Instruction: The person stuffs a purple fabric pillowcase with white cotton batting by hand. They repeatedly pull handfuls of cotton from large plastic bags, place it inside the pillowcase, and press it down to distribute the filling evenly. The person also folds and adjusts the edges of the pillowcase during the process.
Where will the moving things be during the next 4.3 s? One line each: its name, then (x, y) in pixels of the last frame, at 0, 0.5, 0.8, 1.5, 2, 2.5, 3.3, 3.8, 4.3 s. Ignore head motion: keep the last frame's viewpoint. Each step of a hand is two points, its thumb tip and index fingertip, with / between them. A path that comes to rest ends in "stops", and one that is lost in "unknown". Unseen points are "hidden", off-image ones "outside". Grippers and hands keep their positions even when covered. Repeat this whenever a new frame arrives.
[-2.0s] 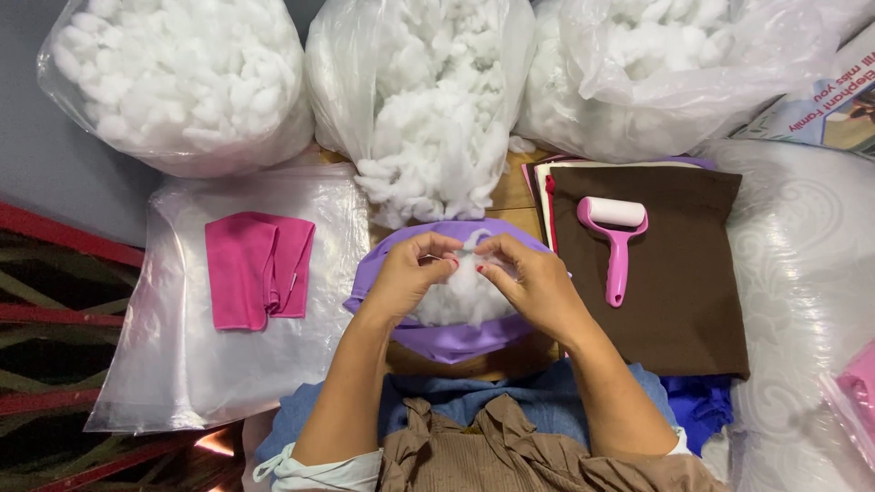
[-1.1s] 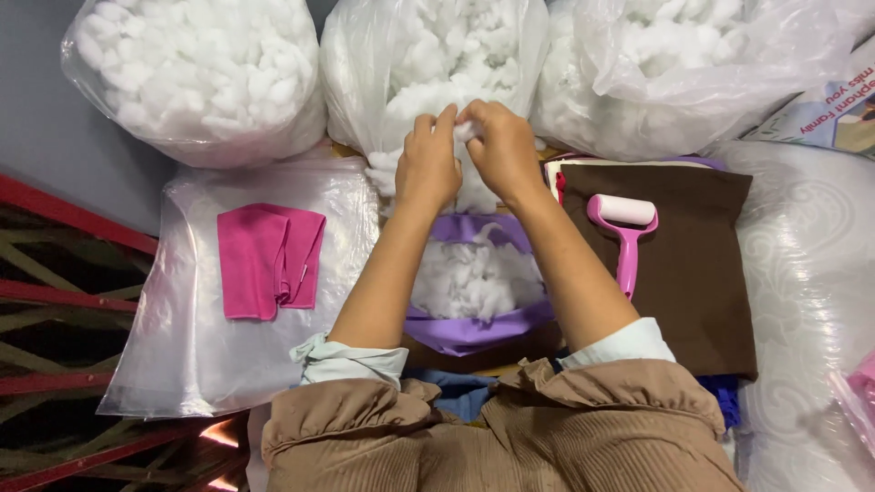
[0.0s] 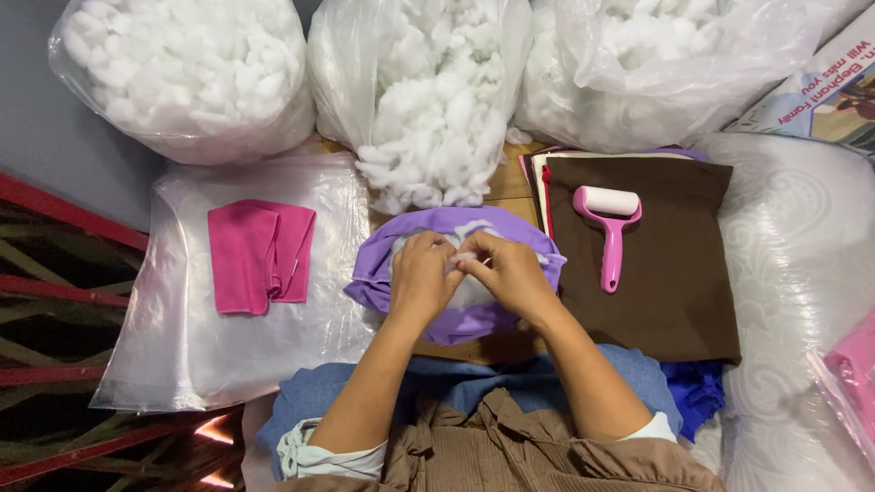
left hand: (458, 273)/(453, 259) (409, 251)/(401, 237) (454, 299)/(450, 254) (443, 283)/(425, 248) (426, 287)/(411, 257) (429, 273)/(420, 242) (405, 266)/(401, 261) (404, 286)/(415, 263) (414, 254)/(409, 237)
right hand: (461, 263)/(459, 254) (510, 263)/(502, 232) (459, 274)/(457, 240) (459, 287)/(455, 258) (468, 276)/(461, 244) (447, 283)/(454, 240) (456, 278)/(460, 275) (429, 296)/(427, 284) (466, 281)/(472, 239)

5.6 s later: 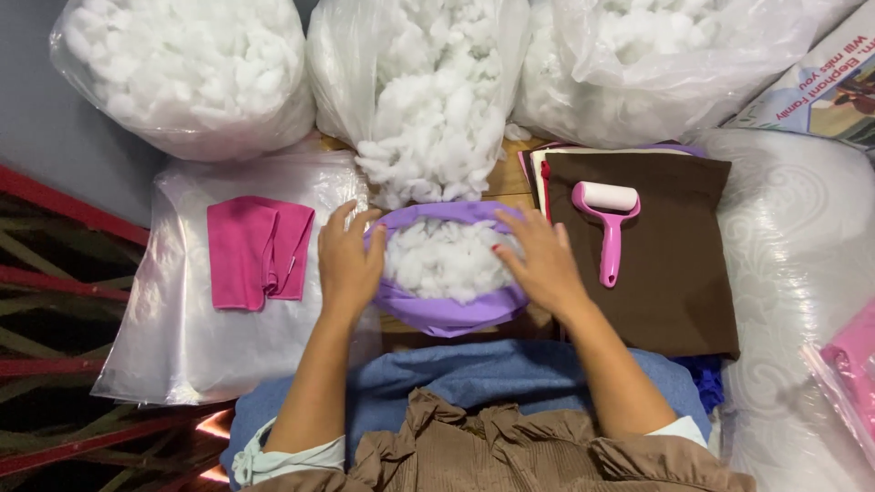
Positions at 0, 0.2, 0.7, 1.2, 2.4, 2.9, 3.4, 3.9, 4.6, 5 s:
purple fabric pillowcase: (451, 268) (457, 268) (463, 253) (472, 249) (463, 292) (456, 297) (452, 273) (449, 282) (428, 272) (424, 282)
left hand: (378, 228)/(377, 213) (366, 254)/(357, 262) (357, 226)/(355, 232) (356, 235)/(334, 199) (369, 344)/(356, 337) (453, 287)/(449, 258) (458, 266)/(451, 242) (443, 279)/(429, 263) (455, 250)/(447, 193) (440, 238)/(437, 240)
right hand: (495, 247)/(494, 212) (553, 242)/(557, 237) (574, 218)/(573, 222) (605, 217)/(615, 177) (590, 311)/(581, 314) (462, 281)/(476, 249) (470, 256)/(484, 229) (453, 274)/(451, 253) (491, 244)/(493, 238) (448, 264)/(484, 202)

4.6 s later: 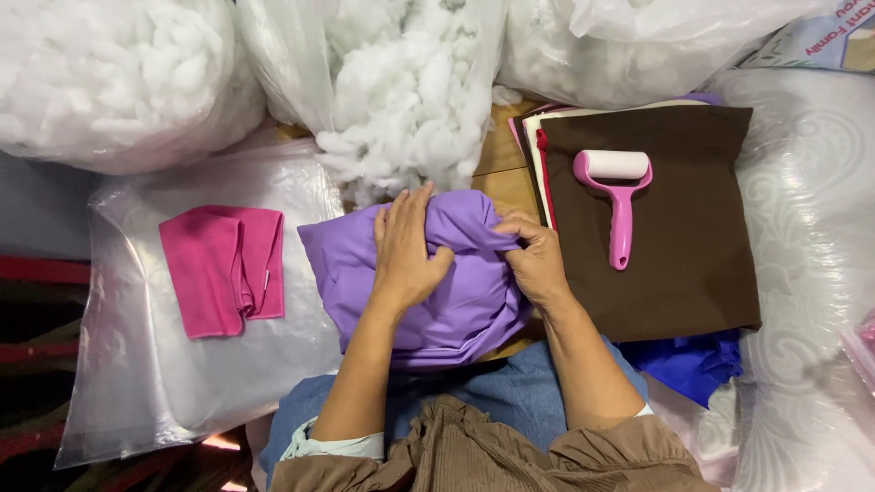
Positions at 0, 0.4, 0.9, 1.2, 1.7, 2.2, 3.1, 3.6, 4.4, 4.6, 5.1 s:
purple fabric pillowcase: (417, 280) (415, 287) (410, 283) (415, 284) (417, 288) (422, 287) (423, 296) (426, 297) (430, 297) (431, 298) (445, 277)
left hand: (445, 252)/(430, 186) (428, 235)/(424, 239) (425, 237)/(432, 213) (440, 241)/(433, 240) (430, 236)/(433, 208) (446, 231)/(453, 218) (463, 242)/(458, 229) (450, 243)/(439, 244) (465, 237)/(460, 237) (453, 235)/(454, 232) (374, 248)/(340, 269)
right hand: (486, 240)/(488, 234) (439, 266)/(474, 188) (460, 234)/(460, 209) (454, 242)/(454, 219) (446, 267)/(445, 218) (464, 230)/(466, 211) (475, 230)/(482, 219) (466, 234)/(460, 220) (481, 221)/(473, 211) (464, 241)/(464, 207) (424, 275)/(423, 250)

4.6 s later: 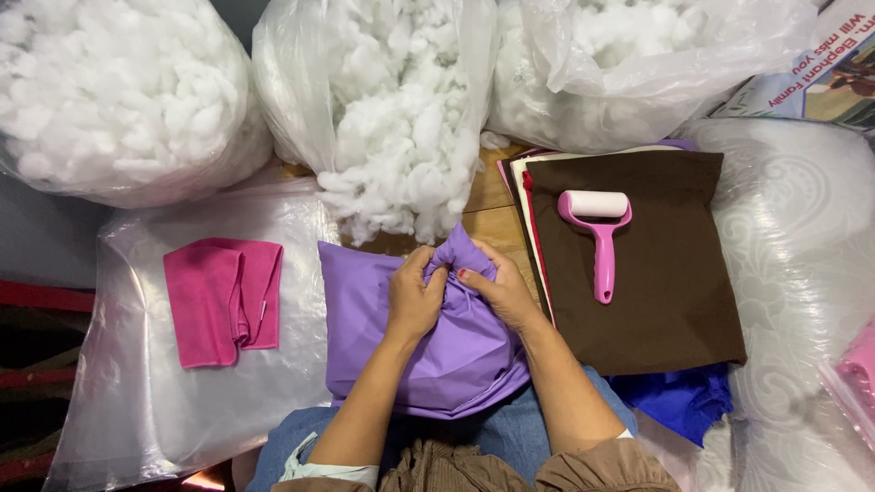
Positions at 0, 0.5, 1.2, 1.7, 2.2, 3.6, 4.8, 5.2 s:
purple fabric pillowcase: (421, 328) (436, 308) (468, 317) (470, 319) (470, 320) (434, 309) (482, 372) (449, 293)
left hand: (443, 267)/(444, 265) (369, 279)/(335, 300) (437, 292)/(426, 267) (425, 279)/(431, 272) (423, 277)/(428, 262) (423, 293)/(401, 265) (212, 373)/(254, 318) (243, 269)/(231, 259)
right hand: (453, 273)/(453, 241) (415, 305)/(415, 282) (464, 277)/(451, 265) (450, 271)/(441, 260) (446, 280)/(432, 250) (482, 274)/(486, 247) (769, 253)/(754, 244) (678, 210)/(665, 195)

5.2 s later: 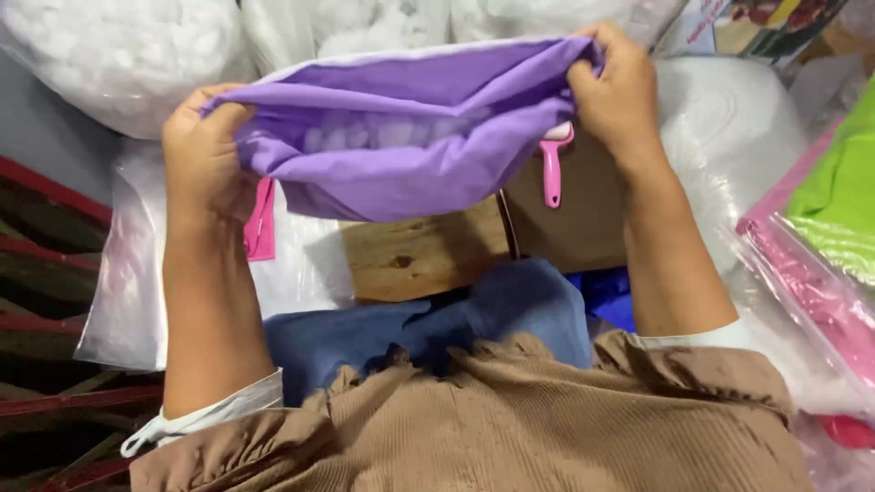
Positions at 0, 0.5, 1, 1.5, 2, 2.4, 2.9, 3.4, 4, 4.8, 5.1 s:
purple fabric pillowcase: (410, 137) (400, 157) (410, 215) (413, 213) (411, 214) (413, 216) (415, 216) (414, 219) (420, 217) (434, 215) (430, 206)
left hand: (252, 107)/(243, 97) (270, 107)/(270, 108) (361, 266)/(366, 260) (401, 215)/(387, 195) (403, 199)/(385, 177) (421, 187)/(416, 168) (409, 181)/(391, 159) (401, 223)/(376, 205) (350, 203)/(296, 207) (375, 202)/(377, 194) (382, 183)/(383, 191)
right hand: (579, 66)/(568, 55) (540, 56)/(531, 49) (525, 219)/(503, 217) (422, 211)/(424, 187) (415, 185)/(425, 158) (434, 170)/(434, 147) (435, 172)/(436, 148) (418, 237)/(410, 216) (393, 219)/(381, 195) (410, 180)/(407, 173) (393, 168)/(383, 148)

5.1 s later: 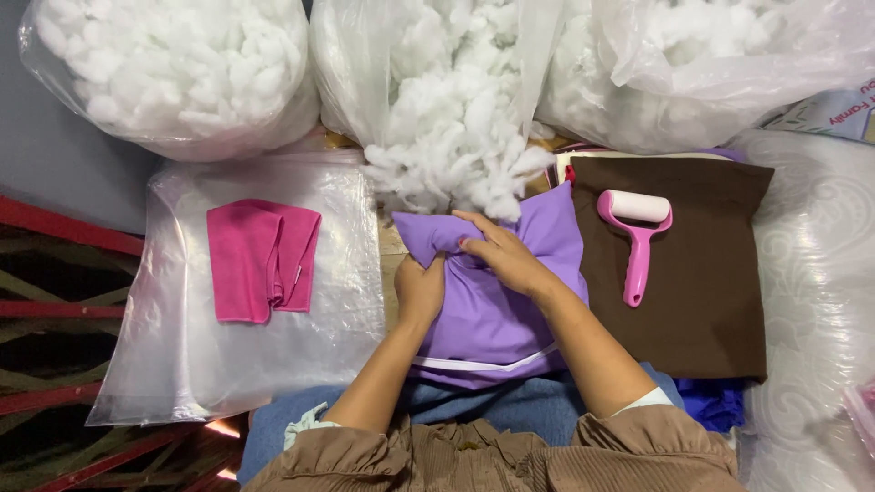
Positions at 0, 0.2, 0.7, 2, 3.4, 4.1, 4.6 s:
purple fabric pillowcase: (492, 290) (498, 291) (502, 295) (497, 299) (465, 293) (451, 312) (462, 281)
left hand: (441, 250)/(439, 253) (447, 257)/(440, 226) (449, 253)/(439, 238) (444, 250)/(445, 246) (476, 264)/(476, 244) (475, 264)/(478, 261) (465, 286)/(453, 256)
right hand: (461, 251)/(450, 216) (479, 238)/(473, 230) (475, 244)/(471, 232) (464, 271)/(461, 237) (522, 232)/(527, 227) (501, 270)/(496, 249) (481, 284)/(482, 254)

